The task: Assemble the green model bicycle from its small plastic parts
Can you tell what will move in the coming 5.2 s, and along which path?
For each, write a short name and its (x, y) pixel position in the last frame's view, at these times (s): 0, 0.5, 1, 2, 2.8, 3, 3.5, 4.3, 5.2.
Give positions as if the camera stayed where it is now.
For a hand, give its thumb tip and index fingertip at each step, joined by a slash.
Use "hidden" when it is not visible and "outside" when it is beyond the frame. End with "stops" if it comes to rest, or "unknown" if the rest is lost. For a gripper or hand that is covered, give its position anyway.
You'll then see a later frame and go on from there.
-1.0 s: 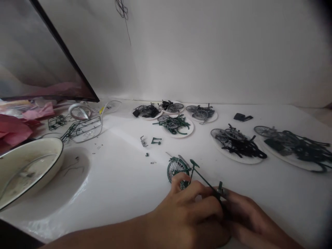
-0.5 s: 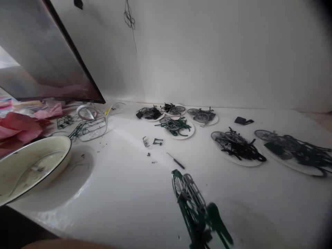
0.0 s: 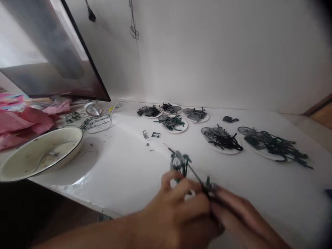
green model bicycle: (192, 181) (184, 134) stops
left hand: (212, 224)/(212, 224) (188, 145)/(188, 146) (187, 146)/(188, 150) (186, 146)/(192, 149) (187, 145)/(188, 149) (186, 143)/(187, 145) (188, 146)/(186, 149) (187, 146)/(186, 147) (185, 145)/(187, 149)

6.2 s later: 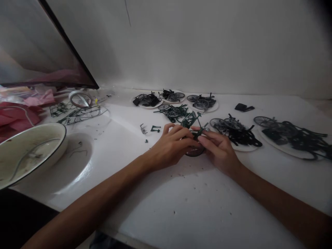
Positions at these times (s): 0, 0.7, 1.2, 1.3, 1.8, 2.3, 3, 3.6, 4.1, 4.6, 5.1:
green model bicycle: (193, 133) (190, 136) (182, 128) (182, 129) (178, 132) (169, 162) (167, 175) stops
silver model handlebar: (143, 129) (143, 129) (143, 129) (143, 129) (143, 129) hidden hidden (194, 148) (190, 145) (188, 145) (185, 149)
left hand: (193, 146)/(196, 150) (187, 141)/(201, 126) (175, 120)/(181, 122) (173, 119)/(180, 123) (146, 104)/(157, 108) (148, 140)/(145, 138) (150, 130)/(155, 126) (191, 146)/(197, 143) (146, 135)/(149, 136) (164, 133)/(168, 134) (181, 142)/(182, 143)
right hand: (199, 138)/(193, 129) (201, 144)/(196, 124) (205, 139)/(210, 124) (202, 139)/(210, 123) (197, 140)/(196, 139) (186, 164)/(188, 163) (181, 166)/(184, 171) (188, 153)/(187, 147) (187, 150)/(183, 141) (184, 150)/(180, 143) (185, 152)/(179, 145)

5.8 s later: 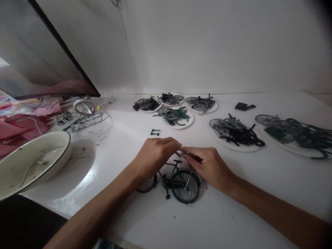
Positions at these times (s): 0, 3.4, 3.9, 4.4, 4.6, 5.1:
silver model handlebar: (183, 151) hidden (161, 128) (147, 121) (145, 120) (144, 123)

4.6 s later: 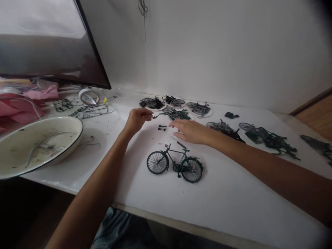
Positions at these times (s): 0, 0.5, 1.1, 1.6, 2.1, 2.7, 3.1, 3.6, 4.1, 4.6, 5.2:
silver model handlebar: (156, 116) (153, 118) (157, 122) (154, 119) (162, 123) (170, 127) stops
green U-shaped kickstand: (162, 128) (167, 130) (188, 137) (187, 138) stops
tiny dark plastic fitting: hidden hidden (164, 133) (163, 134) (175, 125) (172, 128) hidden hidden hidden hidden hidden
left hand: (152, 116)/(153, 114) (151, 119)/(150, 119) (154, 119)/(153, 118) (154, 120)/(154, 117) (161, 125)/(165, 124) (167, 128)/(170, 129) (169, 130)/(169, 131) (170, 130)/(170, 131) (169, 130)/(171, 130) stops
right hand: (175, 133)/(169, 127) (170, 132)/(165, 130) (189, 137)/(187, 134) (164, 134)/(162, 137) (175, 126)/(176, 126) (174, 129)/(174, 128) stops

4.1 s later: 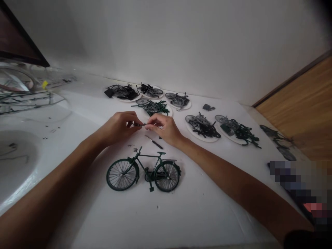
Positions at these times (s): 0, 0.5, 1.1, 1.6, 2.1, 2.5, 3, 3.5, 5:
green model bicycle: (145, 172) (145, 172) (145, 172) (145, 172) (145, 172) (157, 159) (159, 155) (159, 155) (159, 146)
silver model handlebar: (142, 124) (141, 127) (142, 126) (144, 124) (145, 121) (149, 119) (156, 115) (160, 112) (160, 111)
left hand: (141, 127)/(143, 127) (142, 128)/(145, 128) (143, 127)/(146, 126) (143, 126)/(145, 125) (141, 148)/(141, 137) (151, 153)/(141, 154) (125, 138)/(124, 134) (123, 139)/(123, 141) (154, 126)/(153, 137)
right hand: (146, 126)/(148, 126) (146, 126)/(147, 125) (146, 127)/(149, 126) (146, 128)/(146, 122) (150, 120)/(153, 121) (154, 117)/(155, 116) (158, 114)/(159, 111) (161, 110)/(162, 110) (160, 115)/(159, 112)

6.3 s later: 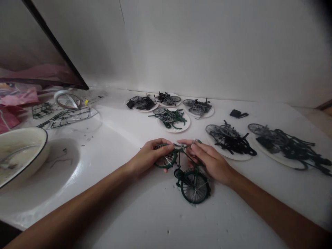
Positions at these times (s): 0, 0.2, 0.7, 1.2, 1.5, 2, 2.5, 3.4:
green model bicycle: (182, 170) (183, 176) (183, 176) (183, 179) (182, 183) (181, 181) (179, 177) (181, 177)
silver model handlebar: (193, 145) (191, 147) (190, 148) (190, 153) (192, 163) (188, 149) (189, 152) (186, 153)
left hand: (177, 147)/(175, 150) (178, 150)/(177, 153) (178, 150)/(175, 153) (179, 152)/(175, 153) (181, 157)/(177, 155) (178, 155)/(176, 155) (176, 151)/(173, 154) (176, 152)/(173, 153)
right hand: (190, 145)/(178, 141) (191, 145)/(178, 140) (190, 148)/(178, 143) (193, 153)/(184, 147) (197, 167)/(184, 154) (193, 151)/(182, 148) stops

